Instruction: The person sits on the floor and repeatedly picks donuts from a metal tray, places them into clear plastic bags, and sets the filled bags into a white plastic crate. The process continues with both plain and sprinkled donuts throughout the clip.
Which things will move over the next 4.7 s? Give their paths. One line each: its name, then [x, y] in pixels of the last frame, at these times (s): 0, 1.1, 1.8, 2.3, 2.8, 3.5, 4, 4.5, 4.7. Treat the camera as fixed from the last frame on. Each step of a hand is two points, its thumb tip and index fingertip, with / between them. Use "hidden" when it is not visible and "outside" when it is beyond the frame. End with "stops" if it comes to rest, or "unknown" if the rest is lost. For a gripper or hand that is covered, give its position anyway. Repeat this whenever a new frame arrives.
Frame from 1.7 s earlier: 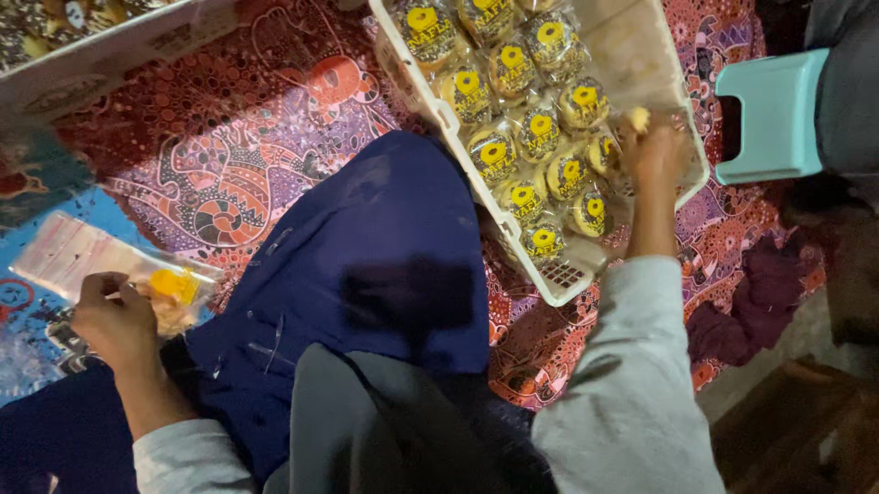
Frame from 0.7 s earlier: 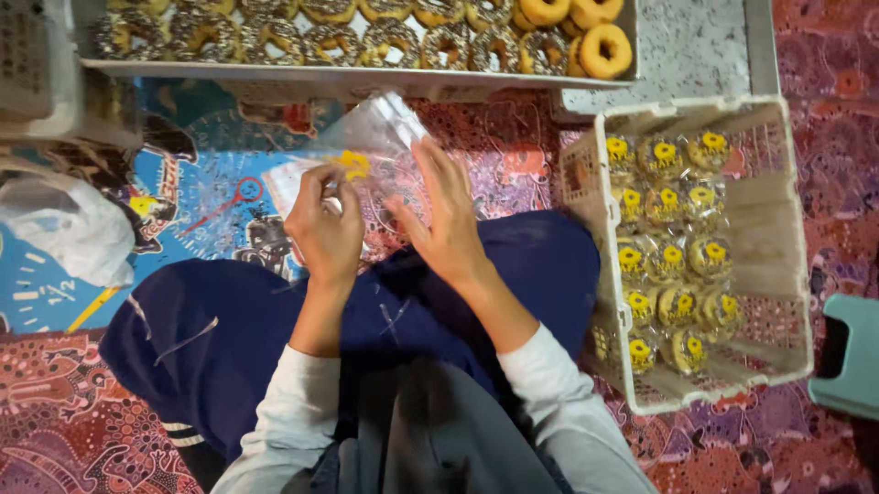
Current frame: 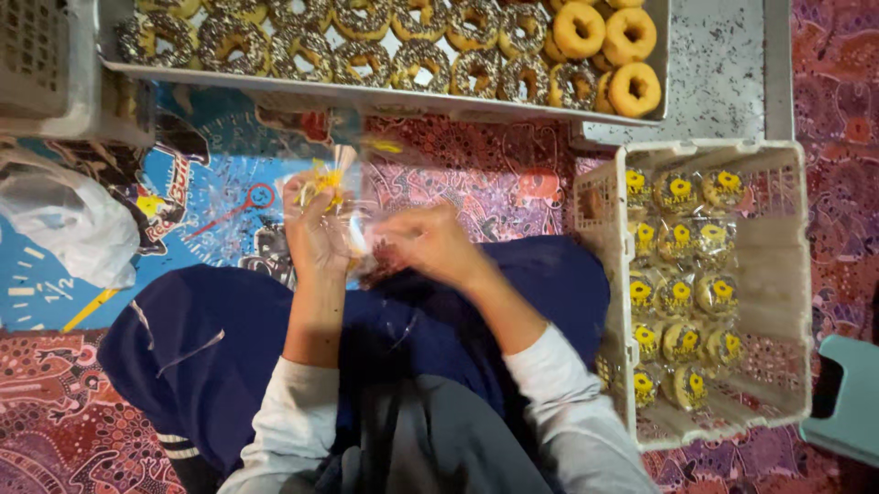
clear plastic bag with yellow logo: [334, 206] [371, 164] [408, 242] stops
chocolate sprinkled donut: [571, 85] [318, 224] [258, 295] [488, 59] [553, 50] hidden hidden hidden hidden
clear plastic bag with yellow logo: hidden hidden hidden [296, 208] [308, 197] [306, 223] [350, 230] [295, 176] [308, 198]
chocolate sprinkled donut: hidden hidden hidden hidden hidden hidden [571, 114] [450, 118] [325, 229]
left hand: [330, 189]/[305, 168] [343, 225]/[338, 213] [210, 283]/[196, 273] [295, 223]/[276, 204] [324, 187]/[324, 183] [313, 223]/[310, 218] [315, 204]/[305, 187] [240, 177]/[269, 159] [231, 189]/[255, 160]
right hand: [400, 213]/[391, 198] [330, 243]/[342, 193] [278, 302]/[281, 257] [468, 75]/[508, 48] [384, 183]/[388, 160] [345, 237]/[339, 215] [382, 217]/[379, 201] [430, 139]/[473, 100] [339, 249]/[352, 200]

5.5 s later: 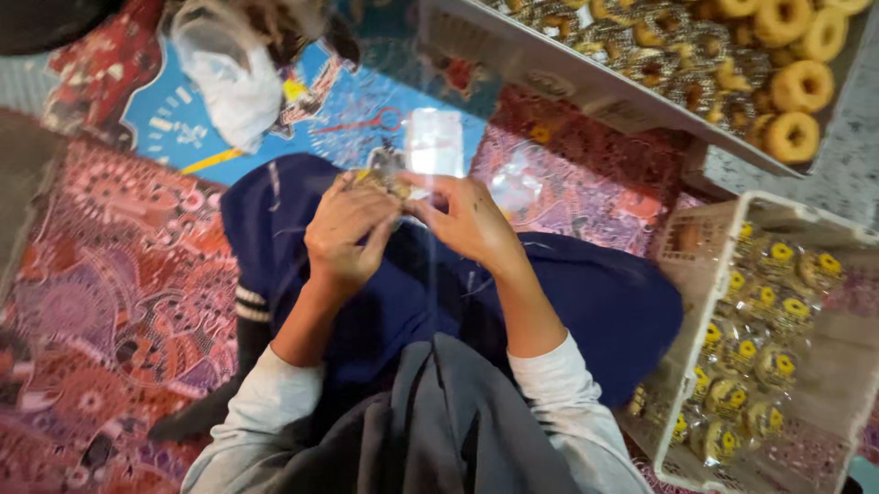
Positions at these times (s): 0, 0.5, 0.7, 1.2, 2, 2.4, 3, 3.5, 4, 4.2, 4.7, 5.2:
clear plastic bag with yellow logo: [376, 188] [327, 250] [336, 259] [354, 234] [357, 230] [572, 198] [554, 207] [523, 214] stops
chocolate sprinkled donut: [376, 189] [320, 264] [331, 268] [353, 239] [362, 228] [573, 198] [555, 207] [523, 214] stops
clear plastic bag with yellow logo: [538, 137] [538, 137] [538, 137] [538, 137] [538, 137] [538, 137] [534, 165] [520, 170] [546, 184] [584, 184] [597, 146] [543, 121]
chocolate sprinkled donut: hidden hidden hidden hidden hidden hidden hidden hidden hidden hidden [775, 109] [709, 189]
left hand: [392, 212]/[397, 201] [300, 230]/[305, 225] [318, 237]/[322, 226] [302, 239]/[303, 221] [346, 236]/[346, 241] [512, 180]/[499, 167] [507, 172]/[506, 174] [510, 164]/[504, 145] [531, 166]/[532, 159] [568, 172]/[573, 166] [586, 122]/[578, 116] [506, 98]/[541, 102]
right hand: [415, 207]/[406, 179] [324, 248]/[316, 236] [330, 224]/[308, 200] [356, 251]/[355, 222] [390, 233]/[396, 229] [601, 194]/[590, 184] [581, 203]/[571, 197] [529, 177]/[535, 162] [578, 181]/[575, 170] [597, 190]/[606, 165] [744, 137]/[766, 139] [738, 207]/[731, 174]

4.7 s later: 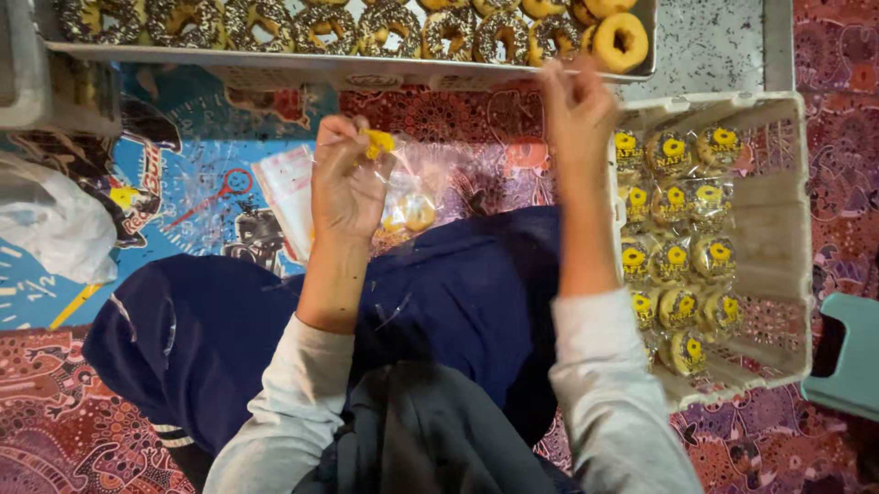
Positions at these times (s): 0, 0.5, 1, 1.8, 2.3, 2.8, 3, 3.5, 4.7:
white plastic crate of bagged donuts: [707, 250] [707, 250] [707, 250] [707, 250] [707, 250] [707, 250] [707, 250] [707, 250] [631, 255]
clear plastic bag with yellow logo: [382, 158] [335, 146] [302, 176] [119, 415] [147, 381] [111, 358] [180, 344] [413, 221] [698, 339]
chocolate sprinkled donut: [554, 41] [510, 154] [310, 173] [146, 404] [169, 375] [129, 349] [192, 339] [415, 221] [696, 338]
left hand: [358, 139]/[349, 135] [289, 138]/[324, 128] [325, 227]/[290, 181] [144, 373]/[143, 356] [126, 391]/[117, 375] [116, 385]/[140, 382] [164, 358]/[173, 367] [407, 215]/[399, 220] [591, 334]/[609, 317]
right hand: [537, 80]/[564, 72] [538, 164]/[531, 127] [322, 217]/[335, 159] [135, 394]/[98, 387] [224, 359]/[210, 335] [194, 327]/[194, 327] [236, 321]/[246, 313] [417, 205]/[429, 196] [706, 336]/[712, 335]

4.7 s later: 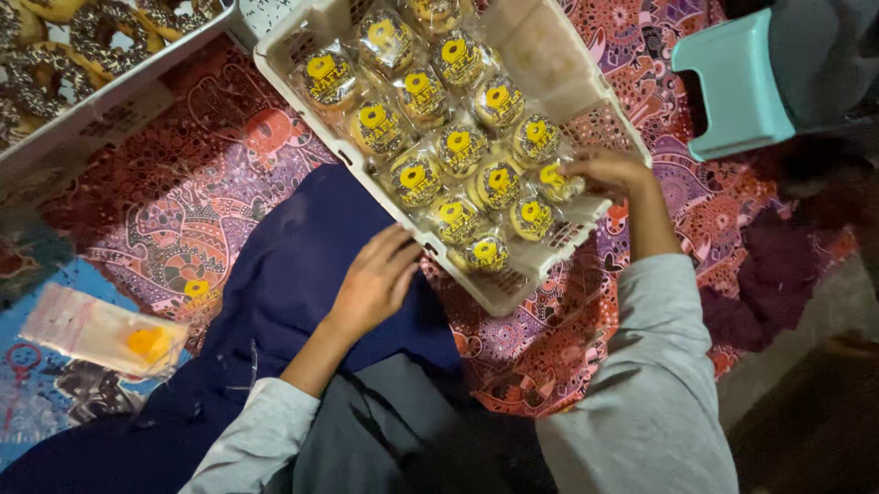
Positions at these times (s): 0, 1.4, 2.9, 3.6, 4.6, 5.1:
white plastic crate of bagged donuts: [460, 137] outside outside outside outside outside
left hand: [412, 267]/[414, 242] outside outside outside outside outside
right hand: [561, 172]/[573, 163] [329, 58]/[354, 55] unknown

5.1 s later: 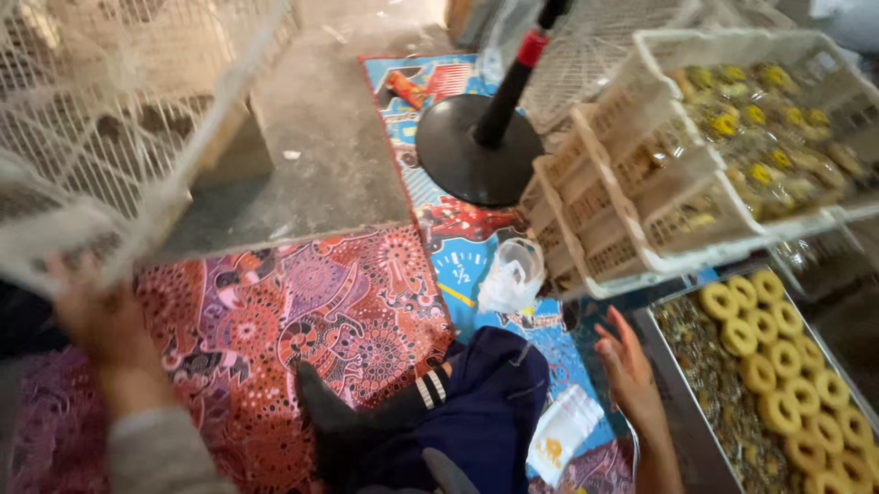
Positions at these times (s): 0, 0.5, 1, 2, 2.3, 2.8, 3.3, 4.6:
empty white plastic crate: [117, 130] [571, 287] outside outside stops
clear plastic bag with yellow logo: hidden hidden hidden [628, 472] [682, 452] outside [743, 457] [547, 390]
chocolate sprinkled donut: hidden hidden hidden outside outside outside outside [519, 392]
left hand: [127, 240]/[58, 234] [385, 247]/[369, 204] [598, 395]/[607, 378] [594, 440]/[605, 435] [645, 430]/[659, 415] [727, 480]/[725, 468] [695, 399]/[713, 421] [509, 355]/[514, 355]
right hand: [602, 342]/[614, 309] outside outside [616, 449]/[620, 441] [678, 488]/[701, 481] outside outside [530, 388]/[529, 392]

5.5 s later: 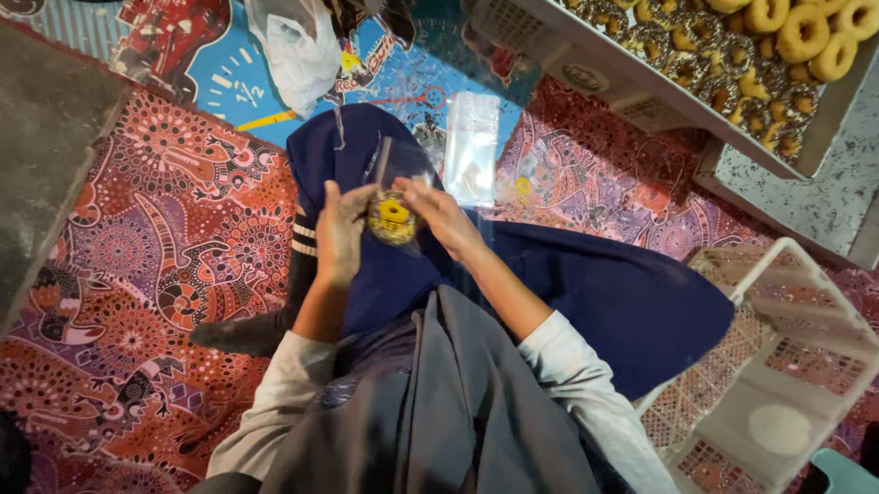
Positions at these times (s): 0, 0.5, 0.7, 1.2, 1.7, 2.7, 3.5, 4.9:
empty white plastic crate: [762, 377] [762, 377] [762, 377] [762, 377] [779, 390] [824, 325] stops
clear plastic bag with yellow logo: [530, 178] [530, 178] [530, 178] [513, 194] [504, 152] [587, 125] [589, 72] [571, 1]
clear plastic bag with yellow logo: [396, 203] [395, 189] [440, 190] [575, 199] [562, 187] stops
chocolate sprinkled donut: [393, 218] [394, 189] [438, 190] [576, 201] [563, 187] stops
left hand: [335, 186]/[368, 181] [359, 196]/[362, 201] [418, 205]/[417, 206] [521, 149]/[521, 150] [530, 128]/[533, 125] [623, 162]/[633, 92] [605, 43]/[607, 33] outside
right hand: [411, 193]/[399, 181] [416, 184]/[420, 188] [445, 194]/[454, 183] [585, 193]/[581, 187] [702, 342]/[714, 340] [626, 111]/[627, 95] [677, 81]/[696, 51] [605, 52]/outside

